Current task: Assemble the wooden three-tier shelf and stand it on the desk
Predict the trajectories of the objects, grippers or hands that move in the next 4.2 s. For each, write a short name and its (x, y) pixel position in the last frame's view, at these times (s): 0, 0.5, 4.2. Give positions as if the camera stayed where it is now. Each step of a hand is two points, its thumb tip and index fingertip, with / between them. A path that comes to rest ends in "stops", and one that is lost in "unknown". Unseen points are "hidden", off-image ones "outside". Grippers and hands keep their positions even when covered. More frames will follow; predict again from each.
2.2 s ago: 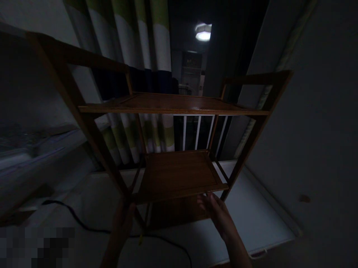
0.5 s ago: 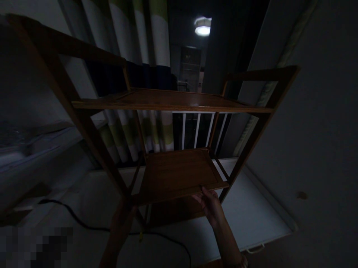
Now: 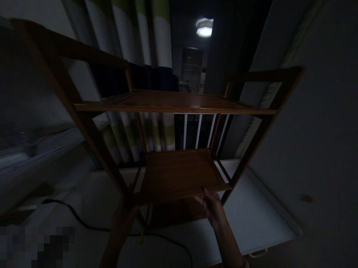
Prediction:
left hand: (138, 202)/(132, 187) (142, 201)/(135, 188) (152, 205)/(146, 180)
right hand: (205, 189)/(208, 197) (204, 189)/(209, 197) (232, 185)/(236, 191)

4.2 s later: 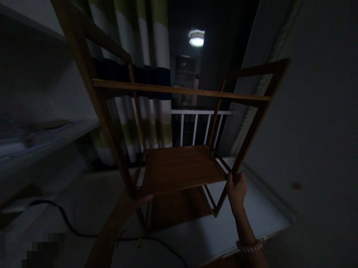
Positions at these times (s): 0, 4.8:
wooden three-tier shelf: (179, 161) (207, 186)
left hand: (155, 192)/(148, 171) (227, 221)/(197, 193)

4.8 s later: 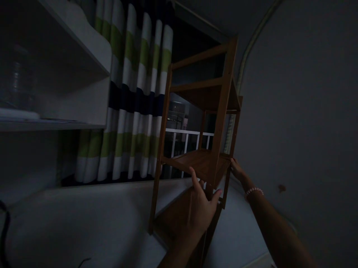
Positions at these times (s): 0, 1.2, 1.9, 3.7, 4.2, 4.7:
left hand: (219, 189)/(190, 168) (197, 173)/(176, 160) (196, 172)/(177, 160) (198, 173)/(178, 159) (201, 173)/(180, 159) (201, 175)/(183, 159)

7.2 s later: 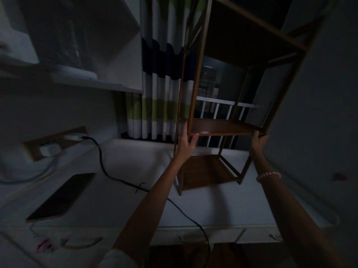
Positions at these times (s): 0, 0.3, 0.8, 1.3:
left hand: (198, 133)/(188, 120) (195, 132)/(185, 119) (195, 134)/(190, 137) (195, 134)/(192, 137)

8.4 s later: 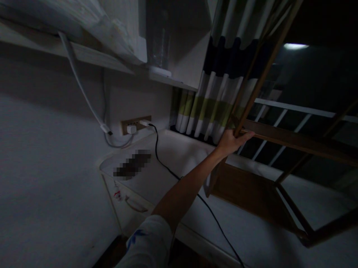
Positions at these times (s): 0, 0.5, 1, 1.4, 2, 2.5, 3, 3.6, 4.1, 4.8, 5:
wooden three-tier shelf: (285, 137) (296, 140) (311, 140) (317, 141) (297, 136) (296, 134) (301, 137) (309, 140) (315, 144) stops
left hand: (254, 133)/(244, 141) (251, 132)/(240, 140) (251, 131)/(239, 138) (251, 131)/(242, 139) (253, 137)/(250, 134) (245, 152)/(245, 156) (266, 165)/(267, 169) (296, 183)/(294, 185) (310, 195)/(307, 194) stops

